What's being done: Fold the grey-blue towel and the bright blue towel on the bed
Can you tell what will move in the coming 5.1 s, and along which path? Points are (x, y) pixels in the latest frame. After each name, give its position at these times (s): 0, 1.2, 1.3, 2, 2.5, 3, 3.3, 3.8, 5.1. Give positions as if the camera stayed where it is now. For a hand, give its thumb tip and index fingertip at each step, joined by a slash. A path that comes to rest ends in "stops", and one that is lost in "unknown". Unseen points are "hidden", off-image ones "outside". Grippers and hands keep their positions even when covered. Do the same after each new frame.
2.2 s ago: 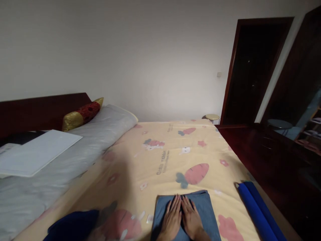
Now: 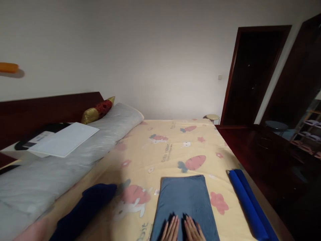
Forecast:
grey-blue towel: (185, 208) (186, 217) (186, 217) (186, 216) (186, 215) (186, 216) (186, 218) (186, 214) (184, 210)
left hand: (174, 236)/(182, 223) outside/(163, 236) outside/(166, 232) outside/(187, 229) outside/(178, 234) outside/(160, 237) outside/(161, 230) (180, 237)/(186, 218) (176, 226)/(179, 212)
right hand: (190, 234)/(185, 222) outside/(208, 228) outside/(204, 225) outside/(182, 230) outside/(193, 228) outside/(212, 230) outside/(208, 224) (190, 234)/(183, 219) (186, 225)/(185, 211)

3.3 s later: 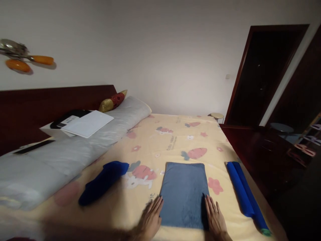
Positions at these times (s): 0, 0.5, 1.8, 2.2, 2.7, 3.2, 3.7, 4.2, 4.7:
grey-blue towel: (186, 192) (185, 190) (184, 187) (185, 188) (184, 181) (185, 179) (185, 181) (184, 176) (185, 178)
left hand: (157, 216)/(165, 198) (180, 206)/(186, 192) (177, 197)/(180, 187) (173, 195)/(175, 184) (169, 184)/(169, 174) (173, 169)/(172, 161) (172, 168)/(170, 161) (177, 168)/(177, 161) (172, 168)/(170, 162)
right hand: (210, 213)/(203, 199) (188, 206)/(183, 193) (185, 198)/(185, 188) (190, 195)/(190, 184) (195, 185)/(196, 177) (192, 169)/(195, 163) (198, 169)/(202, 165) (185, 170)/(186, 164) (197, 170)/(198, 164)

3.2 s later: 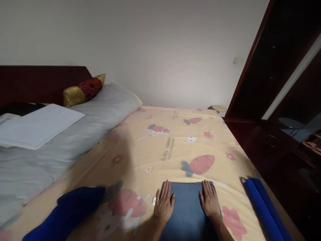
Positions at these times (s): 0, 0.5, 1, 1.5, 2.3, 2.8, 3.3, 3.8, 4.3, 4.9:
grey-blue towel: (189, 212) (190, 212) (187, 207) (188, 208) (191, 229) outside outside outside (193, 236) (195, 239)
left hand: (172, 194)/(170, 182) (170, 193)/(166, 182) (176, 193)/(176, 181) (169, 192)/(166, 181) unknown
right hand: (198, 193)/(201, 182) (206, 190)/(210, 182) (189, 197)/(189, 184) (205, 193)/(205, 183) unknown

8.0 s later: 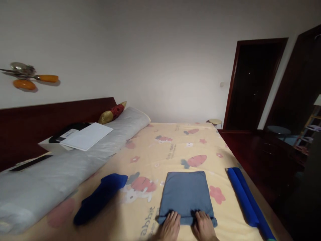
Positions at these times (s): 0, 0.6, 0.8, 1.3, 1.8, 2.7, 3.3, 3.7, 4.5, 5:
left hand: (176, 225)/(180, 216) (175, 221)/(180, 211) (180, 221)/(186, 214) (178, 222)/(184, 214) (173, 218)/(178, 210) (167, 228)/(175, 217) (177, 209)/(182, 204) (161, 210)/(165, 202) (182, 212)/(188, 203) (181, 212)/(187, 203)
right hand: (197, 223)/(194, 214) (198, 224)/(194, 216) (193, 225)/(189, 219) (190, 226)/(186, 221) (194, 223)/(191, 212) (203, 226)/(198, 217) (191, 212)/(187, 207) (203, 210)/(202, 202) (189, 211)/(186, 206) (186, 210)/(184, 204)

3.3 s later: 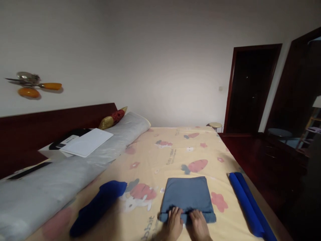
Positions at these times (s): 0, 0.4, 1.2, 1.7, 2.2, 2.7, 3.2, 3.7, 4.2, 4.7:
left hand: (178, 217)/(183, 212) (161, 219)/(166, 210) (183, 221)/(189, 211) (183, 221)/(189, 211) (180, 217)/(185, 206) (170, 213)/(172, 202) (170, 210)/(170, 200) (166, 228)/(177, 218) (175, 207)/(179, 201) (167, 209)/(172, 200)
right hand: (193, 221)/(188, 216) (205, 218)/(204, 209) (190, 220)/(187, 214) (188, 219)/(185, 212) (192, 218)/(189, 208) (201, 211)/(202, 203) (205, 209)/(206, 202) (205, 229)/(199, 220) (200, 207)/(196, 203) (204, 208)/(202, 202)

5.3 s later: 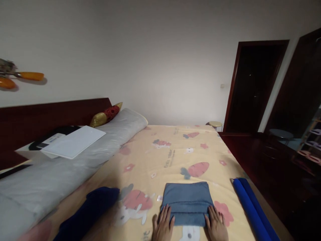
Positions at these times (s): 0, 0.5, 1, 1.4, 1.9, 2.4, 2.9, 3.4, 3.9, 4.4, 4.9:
grey-blue towel: (188, 204) (187, 202) (187, 203) (187, 205) (188, 214) (187, 217) (187, 218) (188, 217) (188, 213) stops
left hand: (172, 217)/(172, 206) (176, 219)/(179, 207) (164, 230)/(175, 213) (163, 227)/(175, 216) (179, 240)/(187, 228) (165, 236)/(170, 225) (167, 235)/(168, 225) (176, 233)/(178, 223) (178, 231)/(184, 216) (177, 225)/(179, 211) (177, 227)/(182, 214)
right hand: (206, 217)/(206, 208) (198, 214)/(197, 205) (213, 227)/(206, 215) (212, 227)/(205, 217) outside/(190, 229) (204, 230)/(202, 219) (204, 228)/(204, 217) (199, 225)/(198, 215) (186, 227)/(183, 214) (188, 227)/(186, 215) (186, 230)/(183, 218)

